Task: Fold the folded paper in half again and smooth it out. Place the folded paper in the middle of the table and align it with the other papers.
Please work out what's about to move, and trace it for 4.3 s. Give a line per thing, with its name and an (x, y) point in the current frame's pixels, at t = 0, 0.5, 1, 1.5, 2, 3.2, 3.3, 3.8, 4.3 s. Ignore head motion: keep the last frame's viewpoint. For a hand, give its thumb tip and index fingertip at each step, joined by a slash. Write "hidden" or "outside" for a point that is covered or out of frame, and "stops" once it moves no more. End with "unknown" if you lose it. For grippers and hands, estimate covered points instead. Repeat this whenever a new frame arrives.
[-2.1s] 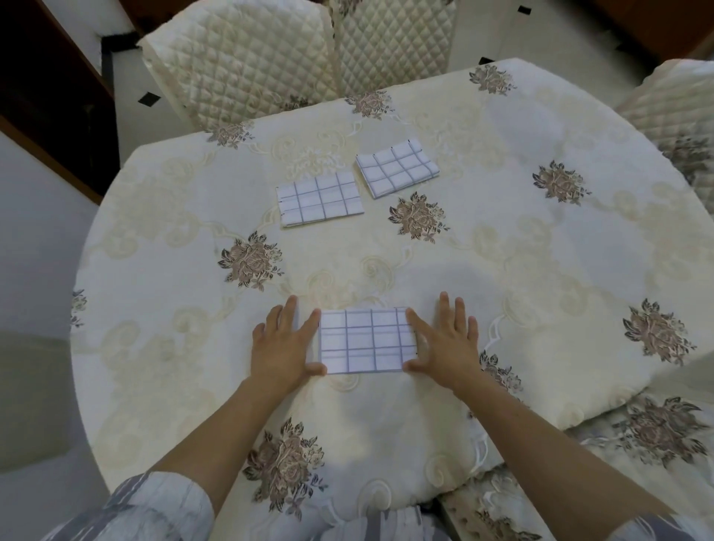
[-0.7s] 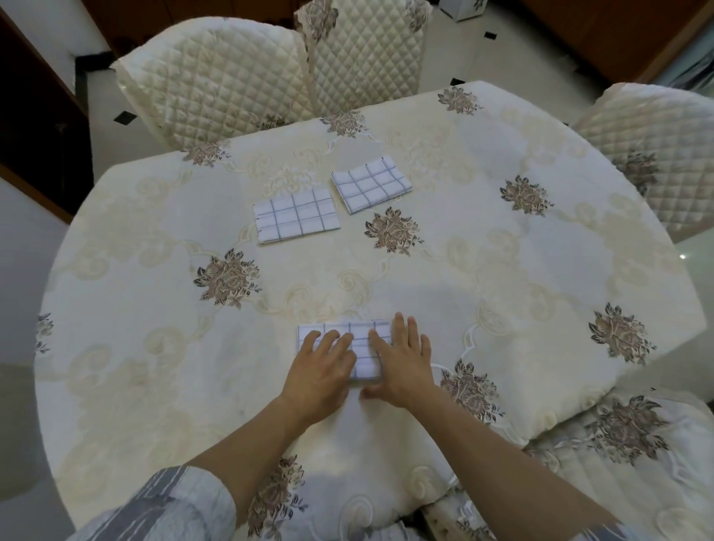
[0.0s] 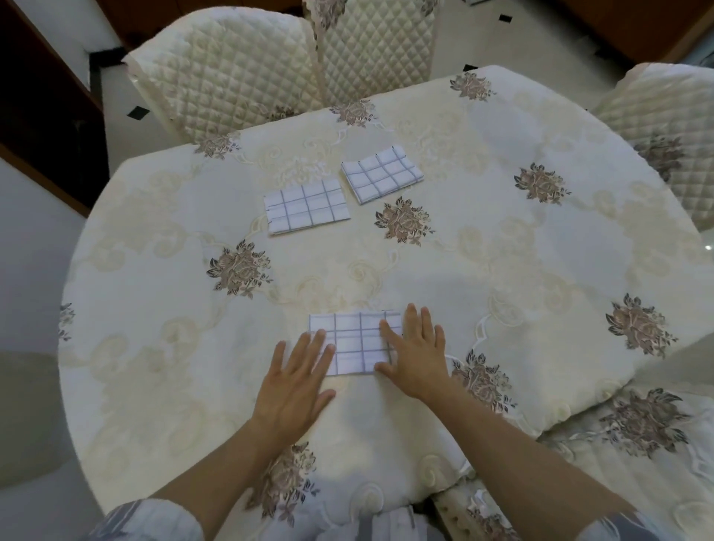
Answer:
folded white checked paper: (357, 342) (356, 342) (356, 343) (353, 333) (315, 370) (119, 320) (113, 302) (135, 168) (165, 209)
left hand: (331, 391)/(325, 348) (314, 394)/(310, 363) (308, 384)/(311, 367) (312, 354)/(316, 358) (294, 389)/(285, 362) outside/(39, 297) (2, 296)/(42, 285) (28, 202)/(70, 207) (119, 173)/(138, 184)
right hand: (375, 360)/(386, 316) (381, 356)/(385, 320) (379, 359)/(384, 318) (367, 373)/(369, 359) (339, 363)/(342, 374) (148, 331)/(142, 333) (142, 314)/(137, 316) (162, 179)/(162, 185) (208, 251)/(228, 247)

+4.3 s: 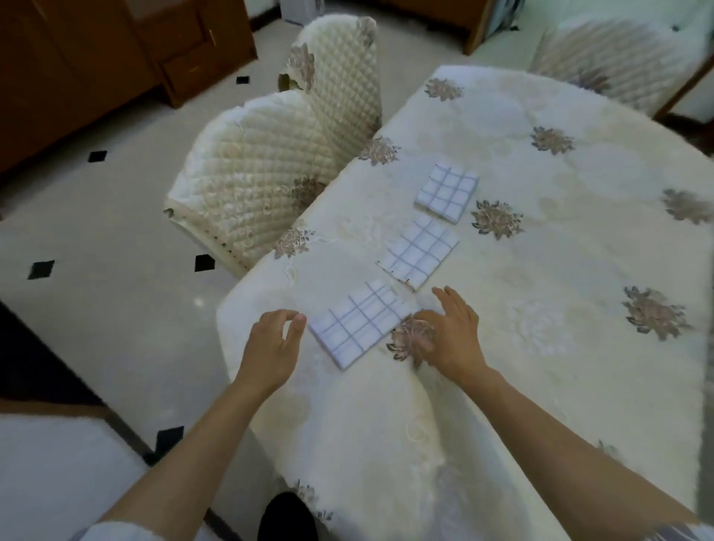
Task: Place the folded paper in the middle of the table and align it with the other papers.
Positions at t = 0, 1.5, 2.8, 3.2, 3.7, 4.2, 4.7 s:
folded white checked paper: (359, 322) (357, 316) (361, 318) (361, 318) (361, 319) (370, 317) (374, 319)
left hand: (300, 315)/(302, 317) (336, 294)/(334, 288) (345, 291)/(341, 288) (348, 308)/(365, 283) (327, 328)/(350, 284) (321, 337)/(347, 292) (337, 335)/(344, 303)
right hand: (411, 338)/(417, 323) (369, 342)/(407, 340) (375, 317)/(410, 308) (373, 323)/(404, 306) (359, 341)/(404, 315) (353, 354)/(403, 321) (353, 355)/(404, 322)

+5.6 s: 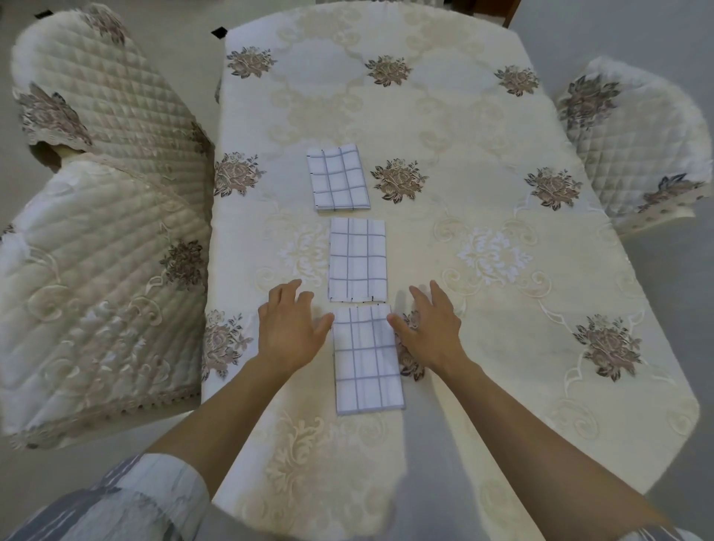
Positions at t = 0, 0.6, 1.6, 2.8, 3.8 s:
left hand: (328, 312)/(309, 294) (314, 270)/(321, 256) (317, 276)/(323, 263) (322, 210)/(327, 184) (315, 222)/(326, 204)
right hand: (393, 313)/(415, 284) (386, 262)/(391, 252) (393, 258)/(386, 243) (381, 210)/(374, 194) (386, 225)/(374, 203)

